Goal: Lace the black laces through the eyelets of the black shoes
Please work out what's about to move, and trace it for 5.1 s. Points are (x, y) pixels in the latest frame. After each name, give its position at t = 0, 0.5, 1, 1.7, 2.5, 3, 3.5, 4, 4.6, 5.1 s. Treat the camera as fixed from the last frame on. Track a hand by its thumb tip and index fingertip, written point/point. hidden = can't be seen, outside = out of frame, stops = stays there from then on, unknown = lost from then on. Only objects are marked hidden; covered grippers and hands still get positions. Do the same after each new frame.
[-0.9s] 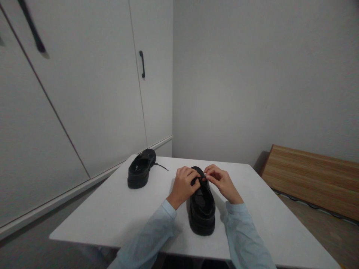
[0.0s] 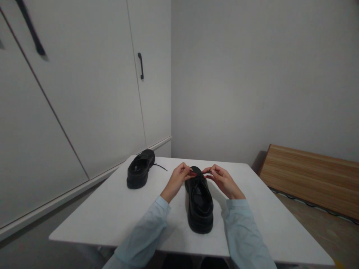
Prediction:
black shoelace: (200, 176) (198, 177) (200, 178) (199, 182) (201, 182) (200, 184) (200, 185) (199, 185) (198, 182) (197, 180)
left hand: (191, 167)/(190, 172) (183, 162)/(183, 169) (188, 163)/(186, 171) (181, 160)/(179, 168) (196, 177)/(192, 176) (195, 186)/(192, 183) (195, 186)/(191, 186) (195, 187)/(192, 187) (192, 187)/(192, 185) (189, 182)/(192, 186)
right hand: (211, 170)/(210, 174) (214, 173)/(212, 177) (218, 168)/(217, 172) (216, 169)/(219, 176) (209, 174)/(212, 178) (206, 191)/(209, 189) (206, 189)/(209, 191) (206, 187)/(201, 193) (203, 185)/(197, 182) (202, 182)/(196, 181)

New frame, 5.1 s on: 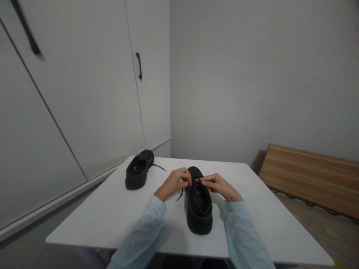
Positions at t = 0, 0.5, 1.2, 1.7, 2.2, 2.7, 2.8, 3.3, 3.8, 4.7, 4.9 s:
left hand: (188, 182)/(191, 187) (189, 179)/(193, 178) (197, 180)/(198, 179) (199, 182)/(198, 183) (198, 182)/(198, 182) (199, 183)/(198, 185) (199, 183)/(198, 184) (197, 183)/(197, 183) (195, 182)/(194, 184) (195, 182)/(190, 186) (194, 184)/(189, 187)
right hand: (201, 183)/(195, 181) (201, 181)/(195, 182) (200, 182)/(197, 184) (200, 183)/(198, 186) (199, 183)/(197, 184) (199, 184)/(199, 184) (200, 184)/(200, 185) (204, 182)/(204, 184) (204, 184)/(206, 186) (204, 184)/(209, 187) (205, 187)/(209, 188)

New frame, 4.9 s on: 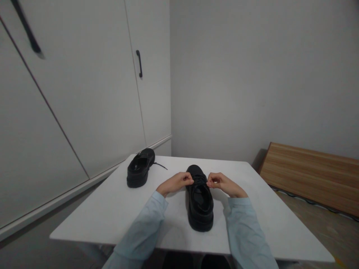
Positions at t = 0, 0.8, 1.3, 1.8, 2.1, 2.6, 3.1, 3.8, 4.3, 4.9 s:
black leather shoe: (200, 200) (200, 200) (200, 200) (199, 193) (198, 194) (220, 175) (244, 171) (248, 176) stops
black leather shoe: (140, 168) (140, 168) (140, 168) (140, 168) (140, 168) (142, 164) (142, 165) (142, 167) (143, 165) (188, 172)
black shoelace: (200, 182) (248, 166) stops
left hand: (196, 182)/(190, 184) (185, 163)/(184, 170) (186, 169)/(185, 172) (187, 175)/(186, 177) (184, 179)/(182, 180) (143, 180)/(144, 167) (142, 179)/(143, 168) (141, 178)/(144, 168) (146, 169)/(148, 162) (193, 189)/(196, 182)
right hand: (206, 185)/(211, 186) (209, 169)/(209, 173) (221, 160)/(220, 158) (192, 216)/(195, 209) (198, 213)/(197, 214) (224, 187)/(225, 188) (244, 178)/(246, 177) (225, 171)/(224, 168) (209, 175)/(205, 172) (216, 171)/(215, 170)

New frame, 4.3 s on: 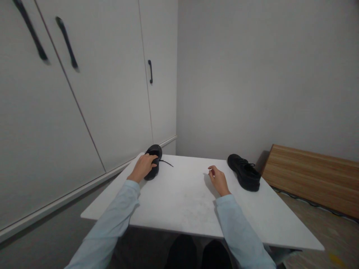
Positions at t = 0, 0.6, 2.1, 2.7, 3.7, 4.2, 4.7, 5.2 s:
black leather shoe: (153, 161) (192, 167) (201, 185) (204, 185) stops
gray insole: hidden (152, 164) (152, 164) (152, 163) (182, 169) (185, 180) stops
black shoelace: (165, 161) (165, 161) (165, 161) (165, 161) (165, 161) (165, 161) (165, 161) (154, 160)
left hand: (155, 165)/(157, 158) (196, 182)/(199, 176) (158, 177)/(157, 172) (151, 177)/(155, 174) (179, 183)/(185, 175) (188, 201)/(191, 200) (175, 172)/(176, 167) (158, 164)/(153, 160)
right hand: (211, 172)/(208, 170) (217, 168)/(216, 168) (209, 171)/(207, 168) (213, 171)/(210, 168) (216, 171)/(212, 168) stops

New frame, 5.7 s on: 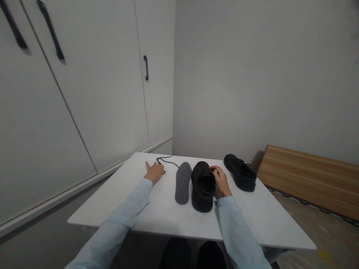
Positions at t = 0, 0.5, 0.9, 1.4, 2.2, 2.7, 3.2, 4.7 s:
black leather shoe: (203, 187) (203, 187) (203, 187) (203, 187) (203, 187) (203, 187) (201, 187) (196, 166)
gray insole: (183, 183) (183, 183) (183, 183) (183, 183) (185, 185) (186, 189) (186, 191) (208, 213)
black shoelace: (163, 161) (172, 168) (172, 169) (177, 169) stops
left hand: (163, 170)/(163, 171) (172, 179)/(177, 179) (178, 186)/(178, 185) (189, 185)/(192, 185) (183, 169)/(185, 163) (184, 165)/(185, 166) (186, 161)/(189, 160) (197, 180)/(200, 186)
right hand: (214, 172)/(209, 169) (213, 172)/(209, 169) (213, 172)/(209, 169) (213, 172)/(209, 169) (213, 172)/(208, 169) (212, 171)/(208, 169) (209, 171)/(206, 169) (202, 177)/(199, 171)

